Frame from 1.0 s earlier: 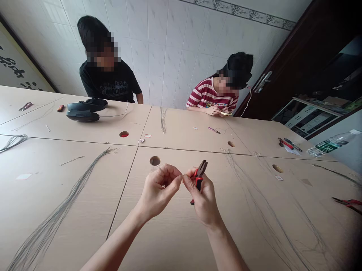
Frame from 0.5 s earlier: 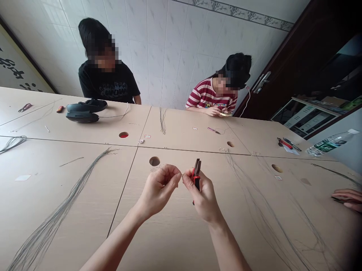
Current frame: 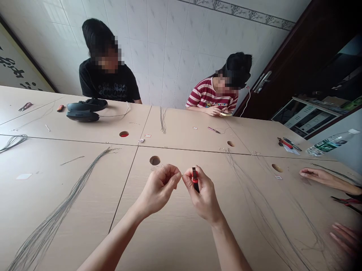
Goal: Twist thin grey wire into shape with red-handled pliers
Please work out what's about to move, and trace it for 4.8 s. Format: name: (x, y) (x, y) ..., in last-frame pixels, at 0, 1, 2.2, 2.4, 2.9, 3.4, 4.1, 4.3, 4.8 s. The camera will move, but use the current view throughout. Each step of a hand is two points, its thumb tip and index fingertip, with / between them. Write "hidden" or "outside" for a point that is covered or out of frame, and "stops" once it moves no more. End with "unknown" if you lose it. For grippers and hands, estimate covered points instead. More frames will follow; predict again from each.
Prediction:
red-handled pliers: (195, 180) (195, 179) (183, 176) stops
thin grey wire: (181, 176) (181, 176) (175, 167) (175, 167) (176, 168) (177, 170) (176, 171) stops
left hand: (180, 174)/(178, 182) (175, 175)/(174, 185) (173, 167)/(171, 176) (175, 167)/(173, 177) (175, 168)/(173, 178) (174, 172)/(173, 180) (174, 174)/(162, 183) stops
right hand: (185, 176)/(188, 183) (185, 176)/(188, 184) (184, 185)/(181, 180) (185, 184)/(182, 181) (186, 180)/(183, 183) stops

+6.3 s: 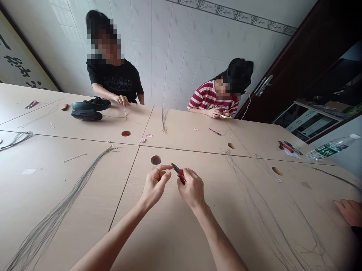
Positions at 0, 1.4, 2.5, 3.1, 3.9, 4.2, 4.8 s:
red-handled pliers: (180, 175) (176, 184) (184, 186) stops
thin grey wire: (171, 169) (169, 177) (175, 184) stops
left hand: (170, 173)/(172, 172) (167, 177)/(168, 183) (173, 184)/(174, 187) (172, 187)/(172, 188) (172, 188)/(171, 189) (173, 187)/(171, 190) (170, 185)/(170, 191)
right hand: (183, 177)/(180, 179) (176, 189)/(175, 190) (176, 184)/(178, 190) (176, 187)/(178, 193) stops

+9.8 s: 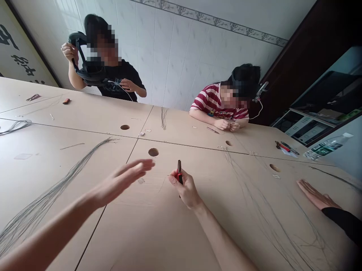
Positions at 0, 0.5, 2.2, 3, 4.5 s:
red-handled pliers: (179, 175) (187, 169) (198, 168) (202, 157) (192, 171)
thin grey wire: (166, 177) (173, 173) (178, 177) (169, 192) (178, 171)
left hand: (141, 168)/(151, 164) (179, 192)/(179, 214) (179, 177)/(191, 207) (170, 144)/(195, 158) (173, 171)/(175, 175)
right hand: (170, 176)/(173, 181) (177, 170)/(179, 175) (187, 166)/(189, 173) (188, 165)/(189, 171) (182, 169)/(184, 176)

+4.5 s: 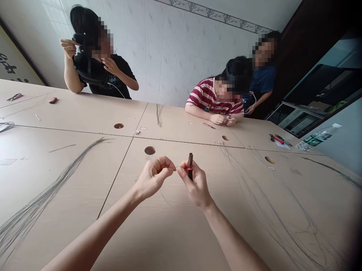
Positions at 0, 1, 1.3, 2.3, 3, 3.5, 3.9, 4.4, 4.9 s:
red-handled pliers: (190, 169) (187, 170) (187, 170) (177, 171) (177, 172) (177, 172) (188, 168) stops
thin grey wire: (175, 169) (174, 169) (174, 169) (166, 162) (169, 164) (170, 166) (175, 167) (176, 169) (176, 171)
left hand: (170, 169)/(173, 173) (173, 167)/(172, 173) (173, 166)/(170, 173) (166, 161)/(159, 168) (169, 163)/(167, 170) (171, 163)/(170, 172) (173, 166)/(170, 173) (171, 167)/(173, 173) (172, 170)/(173, 174)
right hand: (179, 167)/(182, 174) (177, 168)/(181, 175) (177, 168)/(180, 175) (178, 180)/(175, 174) (179, 180)/(176, 174) (179, 178)/(176, 177) (179, 169)/(179, 170) stops

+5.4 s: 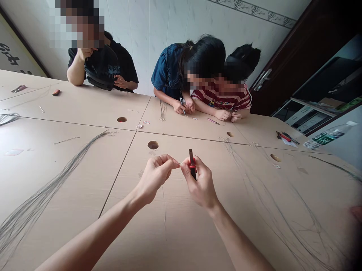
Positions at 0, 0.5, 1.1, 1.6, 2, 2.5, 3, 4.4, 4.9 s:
red-handled pliers: (192, 166) (191, 166) (190, 167) (189, 164) (182, 166) stops
thin grey wire: (179, 166) (179, 166) (178, 165) (174, 160) (171, 157) (173, 159) (173, 162) stops
left hand: (177, 164)/(174, 169) (176, 164)/(172, 169) (175, 165)/(170, 171) (171, 159)/(169, 163) (168, 156)/(164, 162) (174, 159)/(172, 166) (174, 160)/(172, 168) (174, 165)/(177, 171) (172, 165)/(176, 170)
right hand: (183, 164)/(185, 171) (182, 165)/(184, 172) (181, 165)/(185, 172) (185, 166)/(184, 165) (184, 173)/(181, 169) stops

